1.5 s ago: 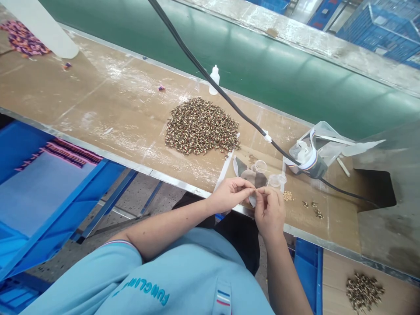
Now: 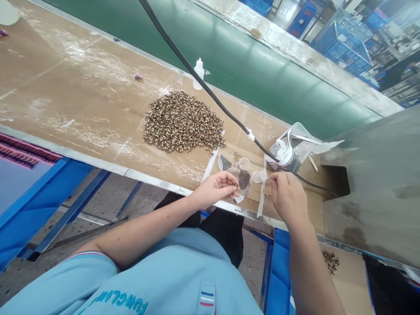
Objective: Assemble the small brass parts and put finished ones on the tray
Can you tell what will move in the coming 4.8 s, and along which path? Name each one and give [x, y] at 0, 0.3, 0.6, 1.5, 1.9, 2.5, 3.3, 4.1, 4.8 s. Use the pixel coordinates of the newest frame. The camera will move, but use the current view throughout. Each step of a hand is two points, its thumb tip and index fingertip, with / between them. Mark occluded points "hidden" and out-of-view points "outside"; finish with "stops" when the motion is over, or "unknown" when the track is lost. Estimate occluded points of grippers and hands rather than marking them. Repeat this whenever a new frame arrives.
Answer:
tiny brass insert: [267, 179] [265, 175] [264, 174] [265, 175] [246, 188] [238, 189] [237, 187] hidden hidden
right hand: [271, 179]/[270, 182] [269, 176]/[268, 180] [270, 176]/[267, 180] [271, 175]/[268, 179] [251, 188]/[248, 192] [240, 189]/[239, 192] [240, 190]/[237, 190] [241, 194]/[240, 191] [241, 197]/[238, 196]

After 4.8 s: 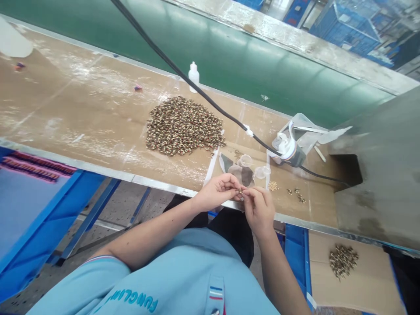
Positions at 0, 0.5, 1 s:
small brass body piece: [240, 192] [291, 192] hidden
right hand: [245, 194]/[241, 193] [294, 193]/[292, 196] [282, 189]/[280, 189]

